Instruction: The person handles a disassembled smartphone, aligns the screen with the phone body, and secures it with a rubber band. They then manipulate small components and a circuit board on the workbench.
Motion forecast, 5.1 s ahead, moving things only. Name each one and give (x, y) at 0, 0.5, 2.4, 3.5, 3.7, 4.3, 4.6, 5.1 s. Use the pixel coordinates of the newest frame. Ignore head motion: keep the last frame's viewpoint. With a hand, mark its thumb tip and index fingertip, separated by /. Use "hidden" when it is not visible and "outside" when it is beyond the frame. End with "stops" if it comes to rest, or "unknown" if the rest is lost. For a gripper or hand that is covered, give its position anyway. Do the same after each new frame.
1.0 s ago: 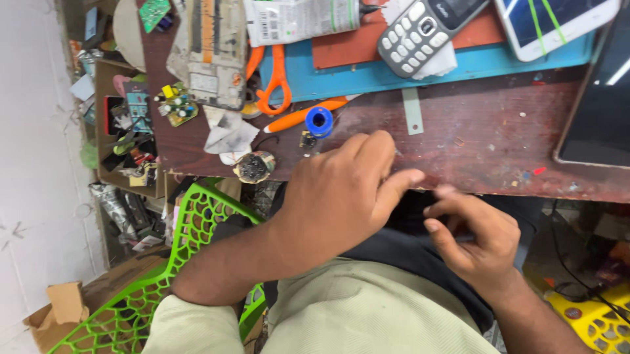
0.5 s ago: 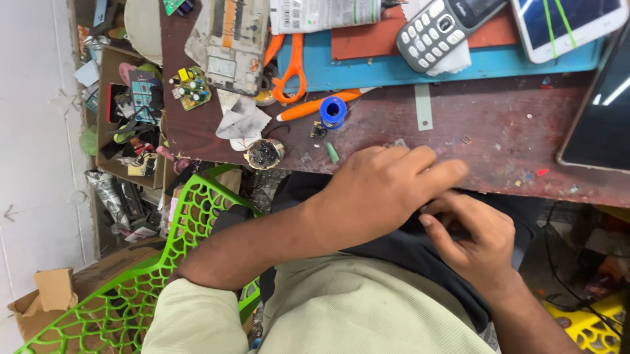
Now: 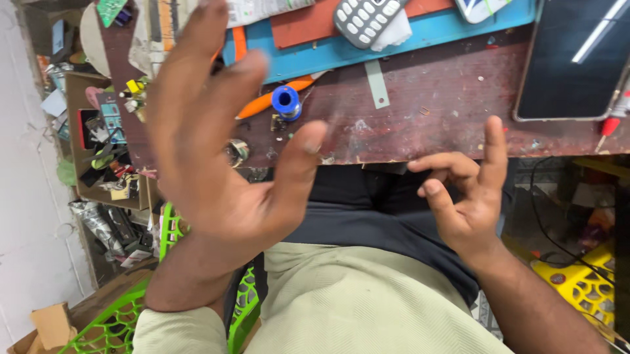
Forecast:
dark grey keypad phone: (379, 8) (368, 12) (381, 93) stops
long blue phone circuit board: hidden hidden hidden (415, 161) (414, 178) (417, 182) (417, 177) (430, 166)
left hand: (297, 140)/(256, 83) (415, 46)/outside unknown
right hand: (428, 182)/(488, 126) (447, 165)/(484, 131) (393, 176)/(398, 156) (471, 164)/(474, 138) (468, 167)/(467, 143) (473, 169)/(471, 139) (503, 186)/(516, 144) (496, 181)/(516, 145)

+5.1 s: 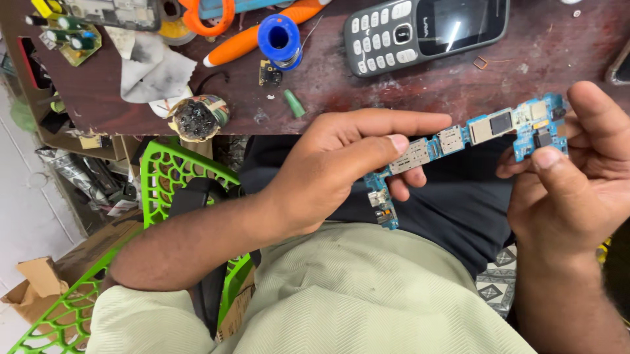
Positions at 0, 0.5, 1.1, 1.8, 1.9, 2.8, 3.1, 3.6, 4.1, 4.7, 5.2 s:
long blue phone circuit board: (465, 135) (492, 165) (474, 160) (474, 168) (472, 169) (472, 171) (471, 170) (479, 172) (481, 175) (477, 171) (483, 162)
left hand: (402, 142)/(445, 123) (433, 202)/(494, 186) (414, 189)/(464, 119) (409, 202)/(431, 166) (406, 205)/(420, 176) (405, 205)/(423, 206) (407, 205)/(428, 203) (425, 202)/(447, 144) (433, 207)/(452, 140) (426, 202)/(452, 144) (425, 179)/(478, 182)
right hand: (541, 155)/(577, 108) (545, 156)/(627, 70) (530, 152)/(582, 71) (518, 151)/(556, 66) (517, 153)/(554, 68) (512, 153)/(553, 66) (512, 152)/(552, 70) (542, 156)/(577, 74) (551, 156)/(584, 80) (540, 154)/(587, 76) (481, 183)/(546, 112)

